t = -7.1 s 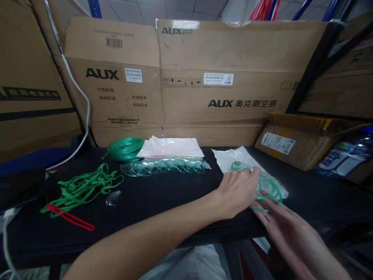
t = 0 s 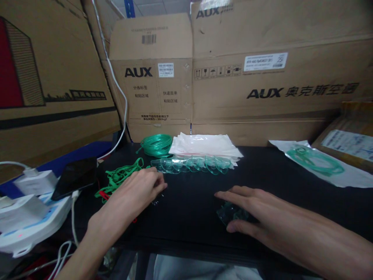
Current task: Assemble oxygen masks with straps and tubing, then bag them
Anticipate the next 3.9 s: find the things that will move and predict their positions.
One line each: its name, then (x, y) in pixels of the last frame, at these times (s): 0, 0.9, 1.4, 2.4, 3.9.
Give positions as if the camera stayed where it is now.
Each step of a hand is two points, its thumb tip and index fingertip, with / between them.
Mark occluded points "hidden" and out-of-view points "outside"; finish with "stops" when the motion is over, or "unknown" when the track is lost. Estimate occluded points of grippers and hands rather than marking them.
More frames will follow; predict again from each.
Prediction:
clear green oxygen mask: (233, 214) (227, 212) (217, 199) (221, 205) (221, 185)
metal nose clip: hidden (176, 185) (184, 188) (205, 198) (209, 172)
left hand: (163, 182)/(160, 187) (171, 182)/(174, 187) (192, 188)/(193, 193) (207, 203)/(208, 200) (204, 175)/(207, 188)
right hand: (230, 224)/(216, 194) (234, 219)/(219, 195) (220, 205)/(212, 190) (216, 208)/(212, 192) (210, 174)/(206, 171)

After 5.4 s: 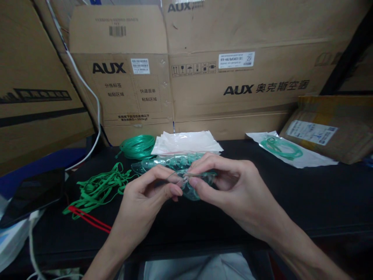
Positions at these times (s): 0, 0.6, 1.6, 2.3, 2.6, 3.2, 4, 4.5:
clear green oxygen mask: (195, 187) (197, 194) (195, 195) (197, 193) (197, 204) (190, 212) (189, 217) (187, 216)
metal nose clip: (185, 179) (188, 181) (189, 182) (190, 185) (192, 205) (190, 220) hidden hidden
left hand: (185, 185)/(181, 187) (183, 182)/(184, 190) (185, 182)/(181, 196) (187, 200)/(187, 191) (181, 204)/(188, 202) (176, 205)/(180, 220) (170, 202)/(180, 222) (165, 202)/(180, 221)
right hand: (188, 182)/(186, 184) (188, 187)/(189, 188) (191, 182)/(191, 187) (198, 178)/(197, 183) (203, 180)/(199, 191) (200, 203)/(194, 212) (197, 222)/(192, 243) (198, 211)/(182, 250)

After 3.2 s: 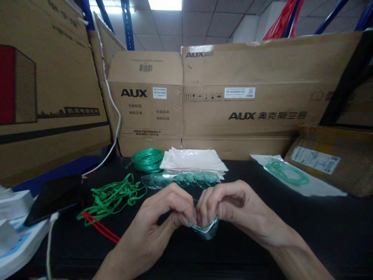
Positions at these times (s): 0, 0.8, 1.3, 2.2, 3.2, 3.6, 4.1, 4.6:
clear green oxygen mask: (205, 222) (203, 226) (201, 225) (199, 210) (222, 193) (217, 192) stops
green elastic strap: hidden hidden hidden hidden hidden hidden (125, 178) (125, 158)
left hand: (191, 215)/(195, 229) (185, 213)/(194, 232) (181, 212)/(194, 231) (194, 224)/(196, 213) (211, 205)/(217, 194) (125, 183)/(125, 176) (122, 175)/(126, 174) (115, 144)/(116, 141)
right hand: (214, 213)/(208, 221) (211, 229)/(207, 246) (212, 219)/(201, 249) (199, 224)/(203, 223) (215, 196)/(208, 195) stops

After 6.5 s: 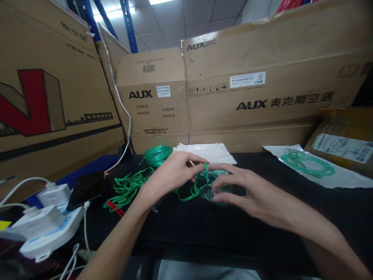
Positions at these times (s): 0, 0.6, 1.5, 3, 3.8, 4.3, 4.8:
clear green oxygen mask: (215, 192) (208, 210) (240, 210) (224, 211) (221, 182) (220, 186) (220, 187)
metal nose clip: hidden hidden (233, 200) (219, 212) (220, 173) stops
green elastic strap: (195, 185) (190, 192) (203, 198) (203, 197) (204, 199) stops
left hand: (205, 167)/(211, 165) (168, 194)/(167, 192) (180, 185)/(187, 188) (194, 192)/(202, 196) (205, 188)/(209, 188) (204, 181)/(206, 182) (206, 182)/(207, 184)
right hand: (210, 198)/(212, 197) (203, 214)/(201, 210) (227, 207)/(228, 208) (225, 221)/(213, 206) (216, 182)/(205, 170) (221, 176)/(208, 167) (219, 177)/(207, 168)

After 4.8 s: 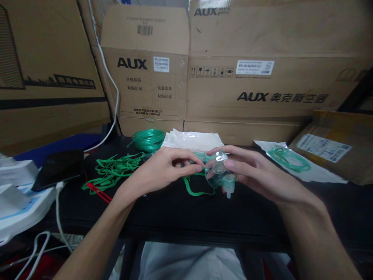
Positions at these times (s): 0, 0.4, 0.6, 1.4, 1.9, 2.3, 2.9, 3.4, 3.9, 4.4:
clear green oxygen mask: (220, 173) (222, 174) (222, 174) (225, 177) (221, 176) (221, 169) (212, 170) (202, 164) (201, 164) (188, 158)
green elastic strap: (198, 186) (197, 186) (197, 186) (198, 187) (198, 190) (204, 191) (207, 192) (208, 185) (207, 185) (200, 178)
left hand: (203, 168)/(204, 171) (202, 170)/(204, 173) (201, 172)/(203, 174) (201, 174)/(203, 177) (205, 174)/(206, 176) (212, 167)/(210, 161) (217, 178)/(221, 161) (209, 168)/(213, 157) (210, 168)/(213, 158) (200, 160)/(202, 152)
right hand: (221, 164)/(208, 154) (223, 164)/(208, 154) (223, 164)/(209, 155) (223, 166)/(208, 155) (222, 165)/(206, 154) (220, 153)/(207, 142) (212, 155)/(216, 155) (209, 163)/(210, 160) (209, 158)/(205, 161) (228, 149)/(228, 152)

